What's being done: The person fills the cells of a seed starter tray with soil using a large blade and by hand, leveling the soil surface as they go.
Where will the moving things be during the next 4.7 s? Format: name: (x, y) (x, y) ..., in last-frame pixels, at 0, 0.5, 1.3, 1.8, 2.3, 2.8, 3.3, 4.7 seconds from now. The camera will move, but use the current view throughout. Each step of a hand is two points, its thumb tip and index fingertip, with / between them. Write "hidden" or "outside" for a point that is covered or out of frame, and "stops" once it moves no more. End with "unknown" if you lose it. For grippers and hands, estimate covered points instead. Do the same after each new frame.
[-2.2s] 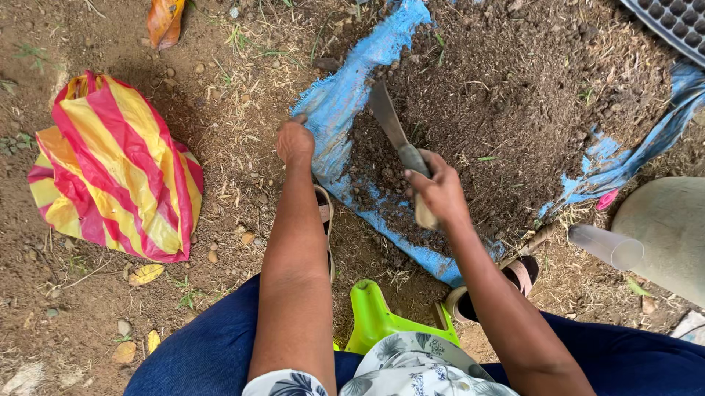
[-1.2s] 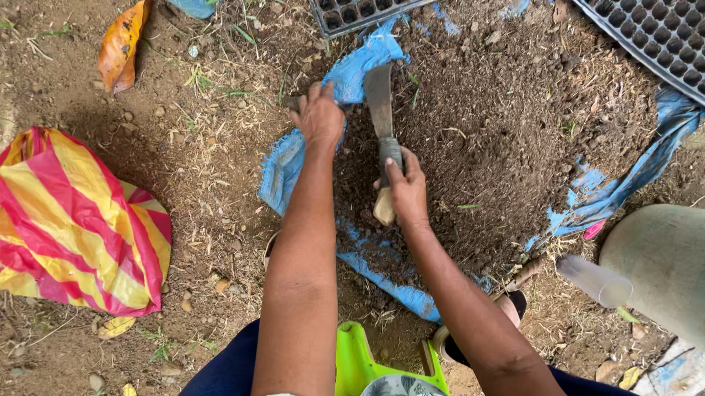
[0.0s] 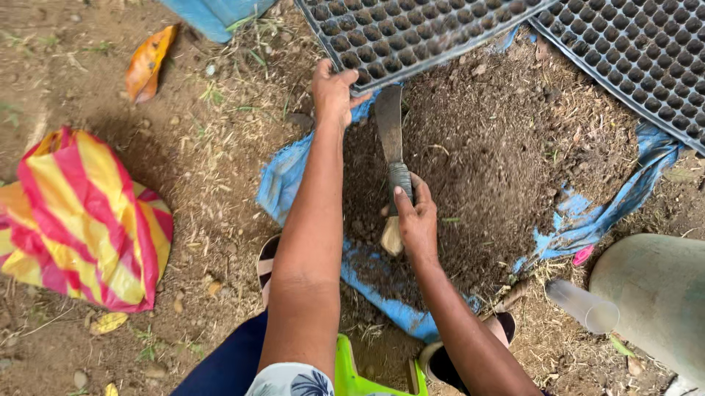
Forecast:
machete with wrapped handle: (395, 165) (384, 212) (371, 246) (432, 232) (478, 267) (523, 290) (557, 245) (558, 224)
black seed starter tray: (413, 27) (321, 75) (293, 120) (285, 82) stops
blue tarp holding soil: (468, 171) (468, 171) (468, 171) (468, 171) (468, 171) (468, 171) (468, 171) (483, 172)
left hand: (354, 72)/(335, 56) (281, 148)/(256, 132) (255, 210)/(232, 214) (318, 210)/(306, 208) (371, 216)/(370, 211) (348, 209)/(345, 209) (311, 194)/(298, 191) (394, 95)/(400, 82)
right hand: (396, 190)/(404, 175) (387, 235)/(391, 218) (378, 268)/(383, 249) (433, 273)/(442, 242) (458, 287)/(471, 279) (498, 294)/(515, 289) (527, 246)/(541, 246) (534, 225)/(553, 223)

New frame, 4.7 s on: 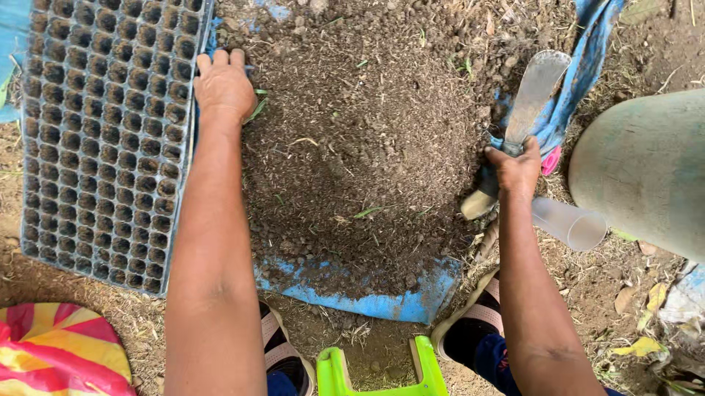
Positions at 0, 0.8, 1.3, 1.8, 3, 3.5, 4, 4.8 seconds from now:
machete with wrapped handle: (518, 132) (542, 122) (552, 99) (554, 127) (556, 107) (508, 192) (406, 208) (548, 250)
blue tarp holding soil: (369, 143) (372, 144) (370, 144) (363, 165) (361, 158) (337, 288) stops
left hand: (238, 82)/(236, 58) (215, 63)/(217, 54) (219, 57)/(219, 49) (236, 90)/(222, 88) unknown
right hand: (488, 148)/(512, 132) (513, 130)/(533, 116) (529, 108)/(551, 93) (525, 132)/(550, 125) (534, 111)/(558, 100) (480, 193)/(506, 186) (388, 219)/(397, 220) (519, 286)/(528, 268)

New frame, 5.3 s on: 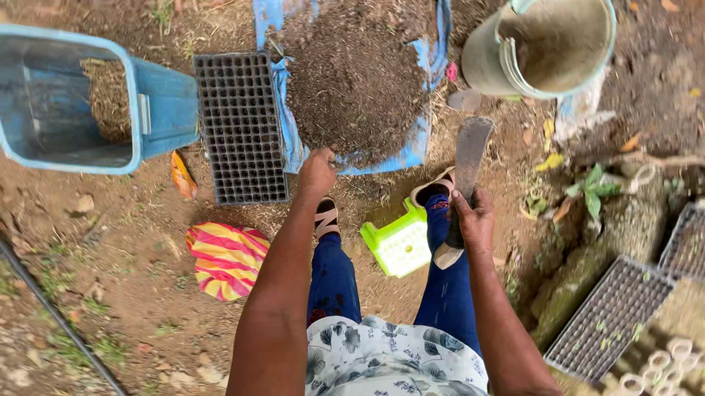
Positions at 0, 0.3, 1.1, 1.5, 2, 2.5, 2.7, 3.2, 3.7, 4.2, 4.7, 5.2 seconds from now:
machete with wrapped handle: (464, 189) (480, 187) (456, 234) (389, 237) (333, 204) (351, 192) (362, 187) (380, 216) (401, 228) (403, 235) (410, 231) (411, 215)
black seed starter tray: (241, 128) (241, 128) (241, 128) (241, 128) (241, 128) (200, 156) (183, 165) (184, 163) (300, 162) (365, 162) (371, 175) (371, 175)
left hand: (326, 166)/(329, 158) (343, 167)/(346, 160) (323, 220)/(323, 215) (288, 236)/(286, 234) (249, 203)/(247, 208) (220, 187)/(226, 188) (207, 199)/(211, 195) (197, 151)/(197, 153) unknown
right hand: (452, 191)/(455, 186) (471, 189)/(473, 188) (447, 240)/(455, 221) (379, 242)/(385, 237) (330, 216)/(335, 198) (344, 199)/(349, 185) (354, 194)/(362, 180) (372, 222)/(375, 211) (395, 231)/(397, 221) (399, 237)/(405, 229) (403, 236)/(408, 225) (403, 226)/(413, 209)

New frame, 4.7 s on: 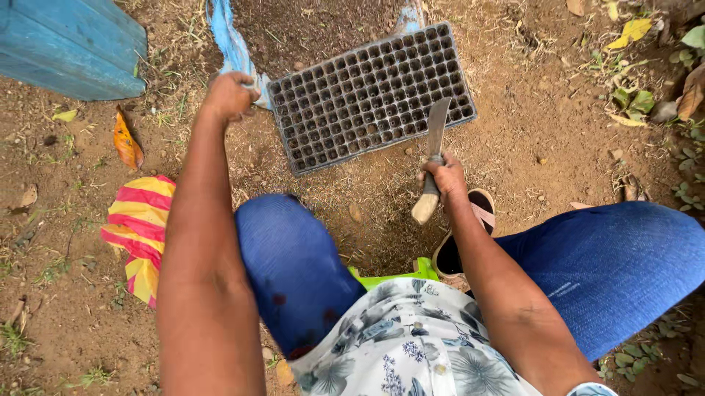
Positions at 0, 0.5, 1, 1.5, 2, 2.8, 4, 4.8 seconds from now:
machete with wrapped handle: (433, 157) (428, 127) (414, 80) (420, 102) (409, 112) (411, 124) (380, 75) (343, 75)
black seed starter tray: (372, 99) (372, 99) (365, 93) (364, 115) (362, 113) (365, 120) stops
left hand: (256, 98)/(255, 84) (301, 57)/(297, 46) (378, 99)/(369, 76) (370, 124)/(369, 104) (371, 121)/(371, 102) (355, 150)/(347, 134) (311, 67)/(308, 61) (295, 55)/(300, 62)
right hand: (423, 164)/(430, 152) (419, 144)/(431, 118) (412, 115)/(420, 85) (414, 137)/(423, 111) (409, 149)/(412, 122) (417, 135)/(414, 129) (401, 82)/(402, 85) (353, 93)/(360, 91)

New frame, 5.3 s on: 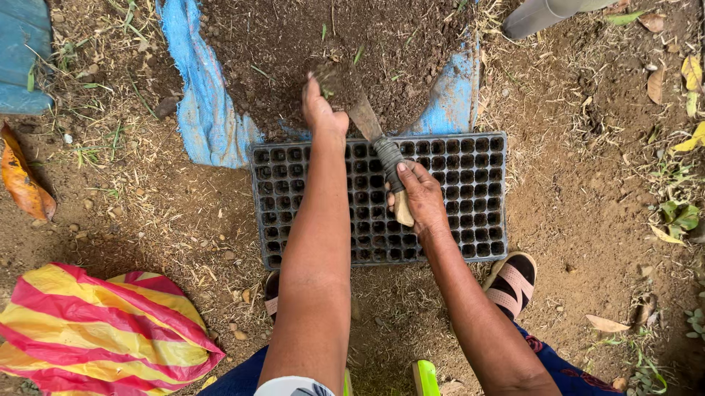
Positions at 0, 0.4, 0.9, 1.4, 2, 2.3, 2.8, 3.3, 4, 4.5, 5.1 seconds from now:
machete with wrapped handle: (379, 141) (385, 146) (402, 185) (416, 229) (458, 226) (491, 224) (475, 229) (430, 229) (427, 222) (432, 213) (420, 211)
left hand: (308, 80)/(316, 78) (311, 78)/(324, 73) (313, 111)/(326, 103) (359, 170)/(354, 157) (398, 172)/(383, 150) (430, 167)/(413, 144) (409, 182)/(416, 158) (346, 172)/(349, 159) (353, 187)/(353, 171) (351, 175)/(348, 174) (348, 154)/(353, 170)
right hand: (400, 166)/(393, 165) (407, 169)/(398, 169) (434, 210)/(425, 210) (448, 252)/(440, 250) (482, 250)/(475, 250) (516, 250)/(507, 247) (501, 255)/(495, 250) (452, 258)/(459, 241) (449, 252)/(451, 237) (453, 243)/(454, 231) (444, 241)/(444, 229)

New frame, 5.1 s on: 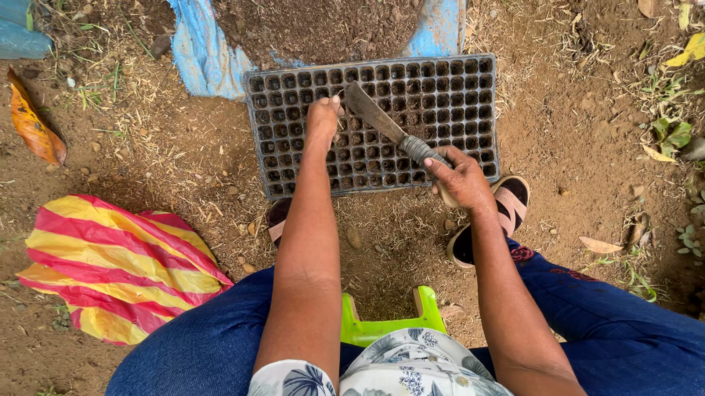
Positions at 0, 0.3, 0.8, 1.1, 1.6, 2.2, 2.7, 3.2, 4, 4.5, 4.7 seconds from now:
machete with wrapped handle: (401, 137) (400, 136) (375, 104) (390, 87) (377, 57) (365, 62) (332, 134) (372, 141) (446, 133) (352, 135) (337, 140)
left hand: (335, 97)/(341, 115) (333, 108)/(340, 106) (250, 75)/(240, 68) (319, 56)/(315, 48) (310, 18)/(292, 15) (306, 10)/(293, 33) (272, 89)/(275, 89) (316, 96)/(314, 99) (397, 86)/(377, 80) (297, 98)/(284, 99) (289, 112)/(281, 101)
right hand: (425, 162)/(427, 156) (422, 159)/(424, 156) (405, 136)/(405, 121) (419, 115)/(422, 104) (401, 83)/(409, 67) (378, 100)/(389, 81) (357, 170)/(366, 144) (395, 178)/(404, 156) (468, 167)/(477, 150) (375, 168)/(387, 145) (361, 172)/(373, 147)

